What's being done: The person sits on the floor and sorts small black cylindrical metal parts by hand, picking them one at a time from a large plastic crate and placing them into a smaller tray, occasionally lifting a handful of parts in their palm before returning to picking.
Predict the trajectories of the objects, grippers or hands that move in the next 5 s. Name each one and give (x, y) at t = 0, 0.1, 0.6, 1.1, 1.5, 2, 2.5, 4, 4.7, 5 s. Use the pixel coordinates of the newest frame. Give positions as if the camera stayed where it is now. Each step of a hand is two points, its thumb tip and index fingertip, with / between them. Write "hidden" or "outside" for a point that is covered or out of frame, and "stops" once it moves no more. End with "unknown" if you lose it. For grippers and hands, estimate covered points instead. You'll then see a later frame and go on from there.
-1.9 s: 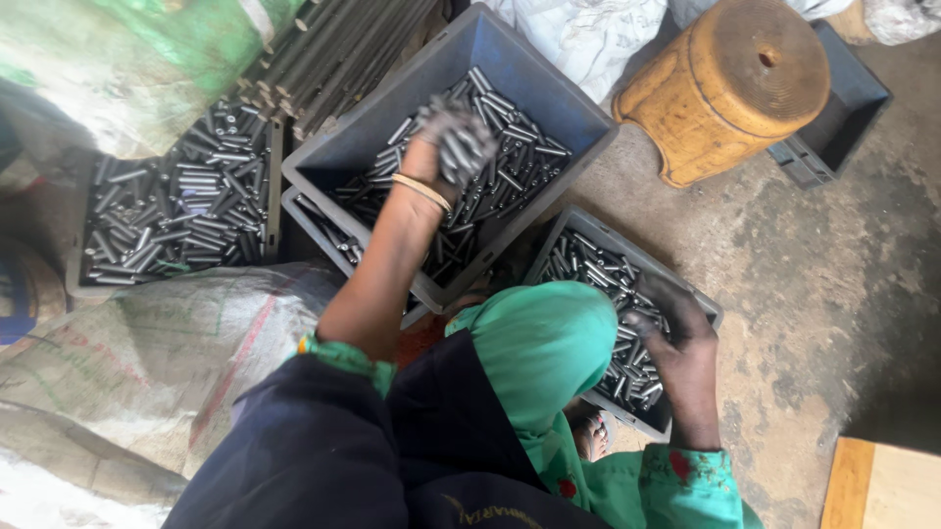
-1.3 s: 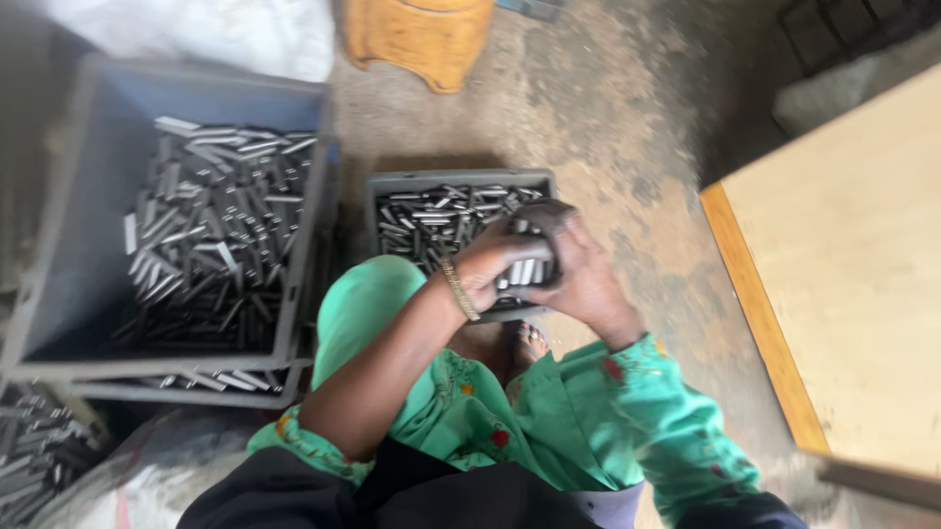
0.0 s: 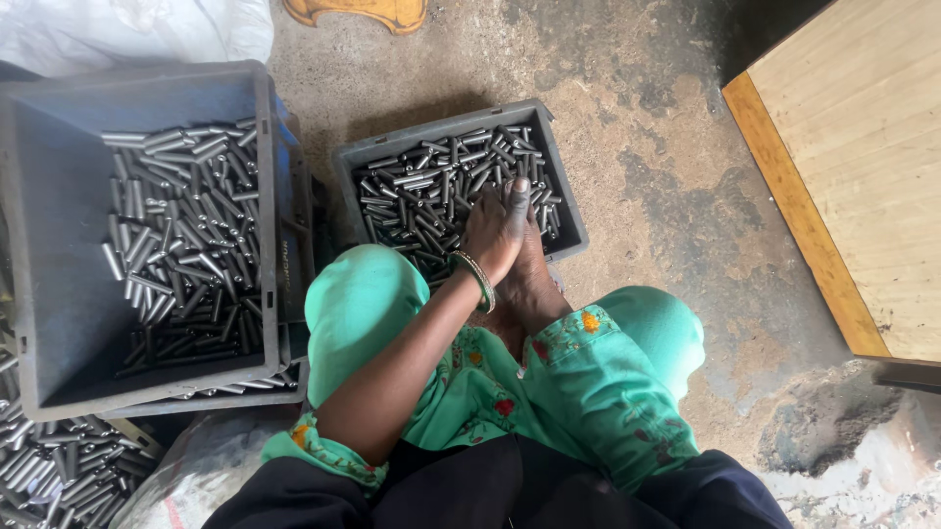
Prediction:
bunch of small hollow metal cylinders: hidden hidden (549, 180) (496, 203) (687, 193) outside outside outside outside (821, 164)
left hand: (520, 185)/(495, 189) (528, 191)/(493, 181) (413, 154)/(468, 162) (379, 160)/(446, 120) (388, 137)/(432, 127) (357, 136)/(389, 136) (358, 137)/(374, 138) (367, 137)/(378, 137) (372, 138)/(384, 142) (377, 145)/(382, 142)
right hand: (518, 195)/(501, 192) (517, 196)/(502, 193) (511, 199)/(543, 160) (450, 210)/(521, 160) (616, 139)/(770, 149) unknown

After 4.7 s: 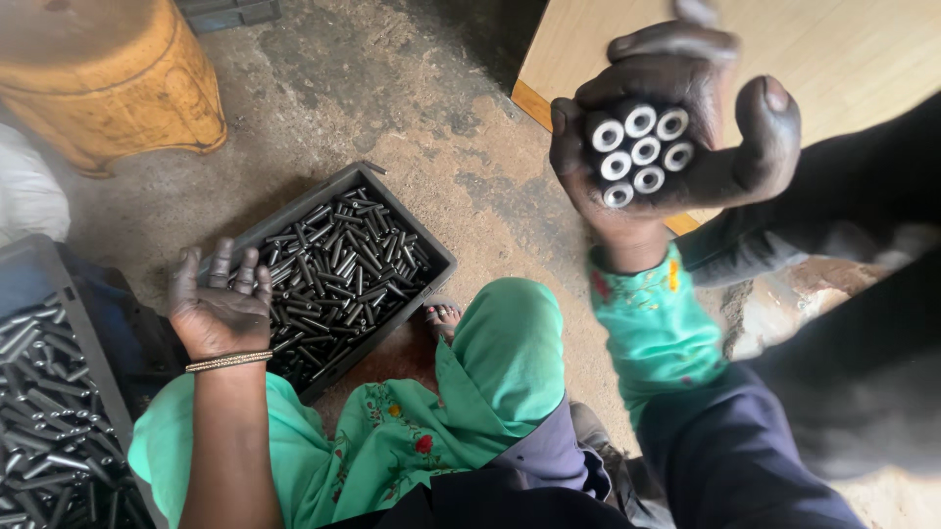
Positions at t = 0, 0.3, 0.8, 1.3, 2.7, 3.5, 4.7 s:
bunch of small hollow metal cylinders: (641, 153) (520, 131) (444, 175) (430, 181) (396, 278) hidden hidden
left hand: (186, 256)/(206, 255) (195, 260)/(204, 255) (218, 253)/(216, 248) (213, 252)/(212, 246) (168, 249)/(172, 244) (173, 248)/(177, 242) (182, 251)/(187, 243)
right hand: (565, 82)/(847, 61) (529, 99)/(564, 61) (439, 134)/(431, 124) (421, 140)/(414, 133) (386, 253)/(388, 256) (378, 197)/(382, 197) (424, 159)/(428, 120)

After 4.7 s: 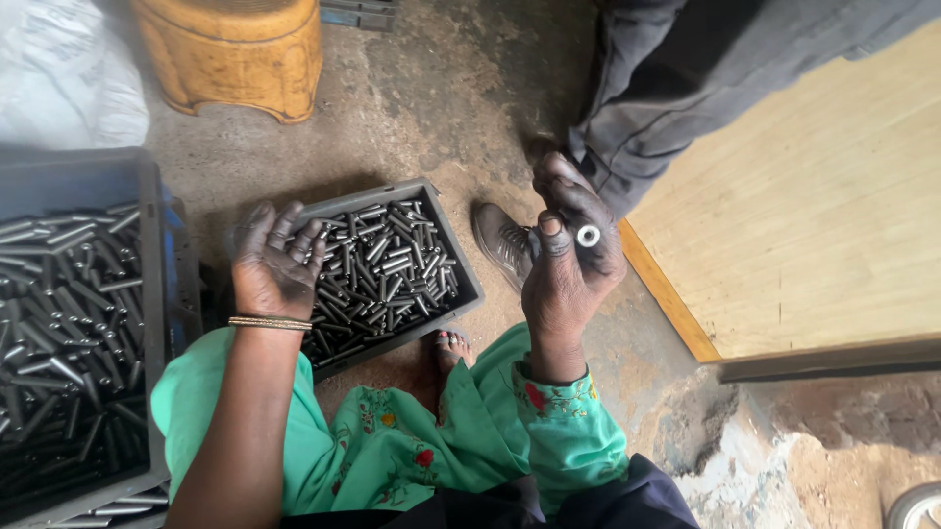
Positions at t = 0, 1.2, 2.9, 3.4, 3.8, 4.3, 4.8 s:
single small hollow metal cylinder: (587, 235) (714, 392) hidden hidden hidden (532, 132) (484, 160)
left hand: (267, 213)/(269, 207) (237, 217)/(241, 221) (199, 212)/(207, 203) (179, 179)/(199, 169) (124, 133)/(153, 117) (230, 176)/(240, 171) (241, 191)/(251, 184)
right hand: (546, 216)/(557, 185) (666, 350)/(693, 320) unknown

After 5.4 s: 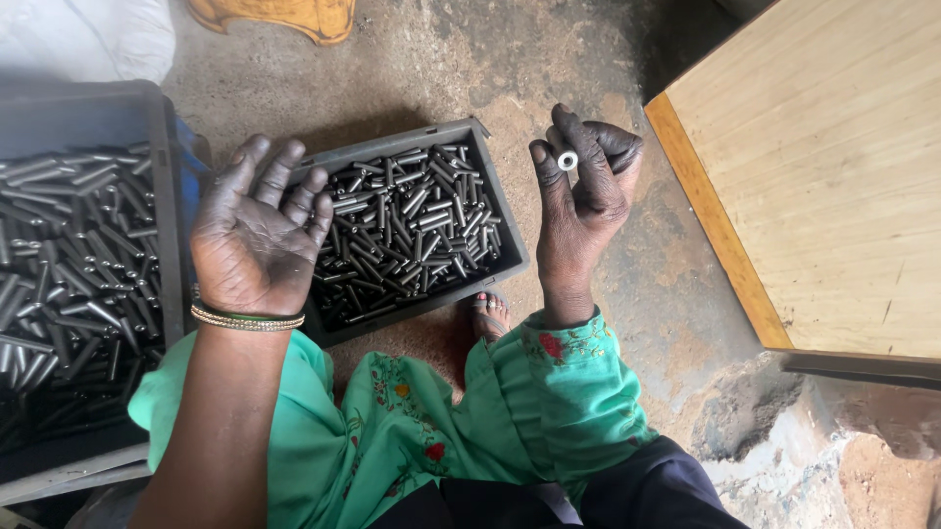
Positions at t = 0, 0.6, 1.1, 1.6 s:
single small hollow metal cylinder: (566, 159) (509, 163) hidden hidden
left hand: (241, 161)/(259, 146) (167, 147)/(193, 132) unknown
right hand: (530, 148)/(556, 118) (518, 155)/(516, 156) (530, 122)/(526, 134) (520, 101)/(516, 106)

